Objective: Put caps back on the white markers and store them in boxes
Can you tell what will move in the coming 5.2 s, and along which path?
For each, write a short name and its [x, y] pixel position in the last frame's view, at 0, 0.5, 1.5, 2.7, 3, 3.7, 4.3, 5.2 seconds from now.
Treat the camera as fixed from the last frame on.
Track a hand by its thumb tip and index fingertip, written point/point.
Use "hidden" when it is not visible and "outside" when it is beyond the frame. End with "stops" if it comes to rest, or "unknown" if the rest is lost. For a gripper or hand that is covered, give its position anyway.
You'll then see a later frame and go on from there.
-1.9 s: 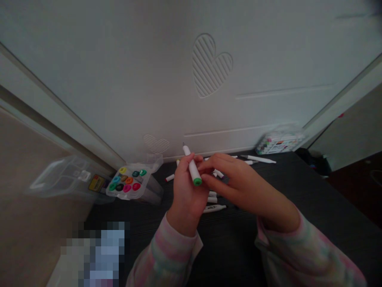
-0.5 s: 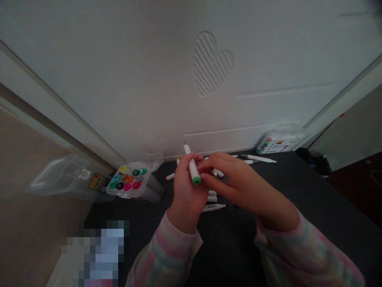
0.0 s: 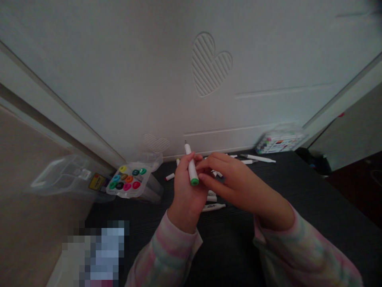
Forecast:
white marker with green end: [191, 163] [191, 164] [191, 164] [190, 163] [191, 163] [172, 149] [152, 151] [176, 148]
left hand: [195, 154]/[197, 157] [194, 154]/[197, 158] [193, 154]/[197, 158] [193, 154]/[197, 158] [195, 154]/[199, 157] [190, 149]/[186, 150] [162, 147]/[162, 150] [185, 147]/[189, 153]
right hand: [202, 178]/[197, 177] [201, 179]/[196, 177] [200, 178]/[195, 174] [200, 179]/[195, 175] [197, 192]/[190, 179] [219, 173]/[211, 169] [224, 167]/[221, 167] [218, 161]/[215, 159]

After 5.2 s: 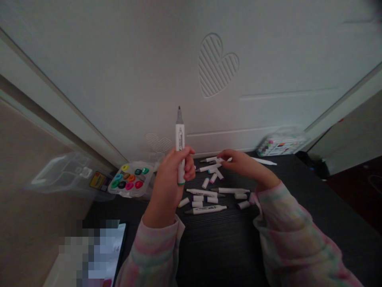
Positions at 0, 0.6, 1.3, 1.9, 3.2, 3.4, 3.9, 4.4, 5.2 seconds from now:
white marker with green end: [180, 147] [207, 162] [205, 164] [213, 172] [213, 181] stops
white cap with green end: [220, 160] [247, 141] [245, 141] [243, 158] [235, 173] [235, 174] [233, 175] hidden hidden
left hand: [190, 147]/[194, 153] [216, 163]/[214, 172] [214, 166]/[211, 174] [225, 176]/[217, 181] [229, 184]/[220, 182] [230, 181]/[220, 178] [221, 172]/[217, 169] [214, 169]/[211, 167] [213, 168]/[211, 166]
right hand: [220, 162]/[217, 160] [242, 144]/[244, 130] [240, 145]/[241, 133] [239, 142]/[229, 144] [221, 158]/[220, 162] [221, 159]/[219, 163] [217, 163]/[214, 165] [212, 172]/[208, 168] [211, 173]/[207, 170]

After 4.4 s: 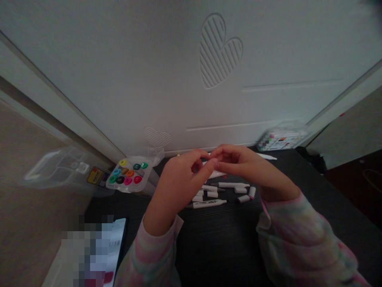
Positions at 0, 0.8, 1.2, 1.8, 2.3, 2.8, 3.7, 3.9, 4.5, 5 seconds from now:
white marker with green end: [215, 174] [215, 173] [215, 174] [215, 174] [214, 173] [215, 173] [218, 177] [224, 181] [231, 178] [236, 180]
white cap with green end: hidden hidden hidden hidden hidden hidden [243, 173] [252, 173] [263, 167] [269, 167]
left hand: [214, 163]/[211, 162] [213, 162]/[211, 160] [214, 161]/[210, 161] [214, 162]/[211, 161] [213, 159]/[210, 161] [212, 160]/[210, 161] [209, 159]/[212, 164] [220, 166]/[223, 168] [219, 164]/[225, 168] [228, 172]/[235, 182]
right hand: [212, 167]/[208, 162] [211, 167]/[207, 164] [211, 168]/[207, 165] [211, 163]/[207, 164] [211, 160]/[207, 162] [211, 162]/[209, 164] [222, 183]/[215, 175] [229, 187]/[224, 180] [299, 120]/[234, 146] [326, 114]/[247, 149]

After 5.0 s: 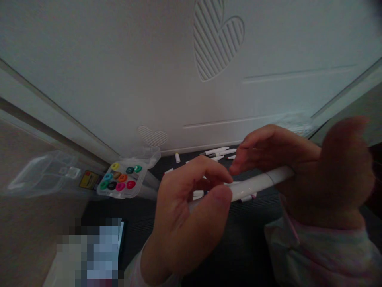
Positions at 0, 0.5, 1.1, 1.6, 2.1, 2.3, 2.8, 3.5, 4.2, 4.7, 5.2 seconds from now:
white marker with green end: [240, 190] [250, 180] [235, 157] [238, 153] [247, 149] [247, 149] [242, 150] [246, 148] [258, 161] [238, 195] [210, 200]
white cap with green end: [281, 175] [289, 164] [265, 131] [281, 120] [288, 114] [288, 114] [281, 117] [287, 113] [308, 115] [257, 156] [215, 188]
clear plastic box of colored markers: [128, 180] [128, 180] [128, 180] [128, 180] [140, 178] [141, 178] [143, 178] [146, 174] [214, 216] [216, 219] [211, 223]
left hand: [230, 182]/[238, 191] [254, 194]/[245, 180] [225, 162]/[229, 159] [159, 159]/[130, 140] [146, 172]/[130, 151] [146, 171]/[133, 153] [149, 172]/[136, 153] [148, 164]/[131, 145] [218, 235]/[218, 167] [226, 243]/[228, 174] [223, 236]/[221, 164]
right hand: [357, 107]/[252, 150] [331, 98]/[291, 121] [248, 141]/[245, 120] [262, 124]/[261, 109] [270, 122]/[272, 106] [269, 122]/[270, 107] [262, 125]/[264, 109] [269, 120]/[273, 106] [285, 124]/[287, 104] [246, 172]/[241, 132] [208, 217]/[202, 215]

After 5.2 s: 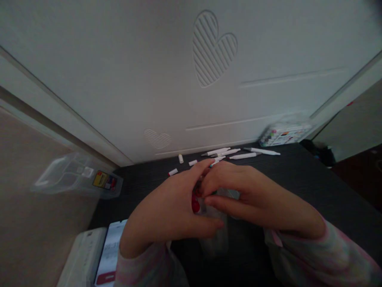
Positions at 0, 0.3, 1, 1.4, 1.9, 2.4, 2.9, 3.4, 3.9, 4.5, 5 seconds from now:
white marker with green end: [210, 192] [201, 196] hidden hidden hidden hidden hidden hidden hidden hidden hidden
white cap with green end: [214, 181] [201, 193] hidden hidden hidden hidden hidden hidden hidden hidden hidden
clear plastic box of colored markers: [212, 214] [205, 204] [153, 170] [149, 170] [151, 169] [150, 170] [141, 171] stops
white marker with dark tips: hidden hidden [209, 162] [209, 162] [209, 162] [209, 162] [209, 162] [211, 161] [207, 161] [216, 153] [230, 165]
left hand: [223, 224]/[220, 161] [212, 219]/[210, 162] [157, 161]/[141, 142] [154, 161]/[135, 144] [155, 160]/[137, 145] [155, 159]/[139, 146] [176, 153]/[173, 144] [204, 168]/[207, 164] [198, 161]/[200, 159] [203, 159]/[207, 154] [220, 186]/[235, 178]
right hand: [208, 207]/[203, 205] [236, 173]/[227, 173] [239, 157]/[231, 158] [236, 156]/[228, 157] [233, 157]/[225, 157] [230, 157]/[224, 157] [225, 150]/[221, 152] [222, 145]/[219, 148] [229, 139]/[227, 142] [212, 159]/[207, 152] [226, 160]/[215, 156]

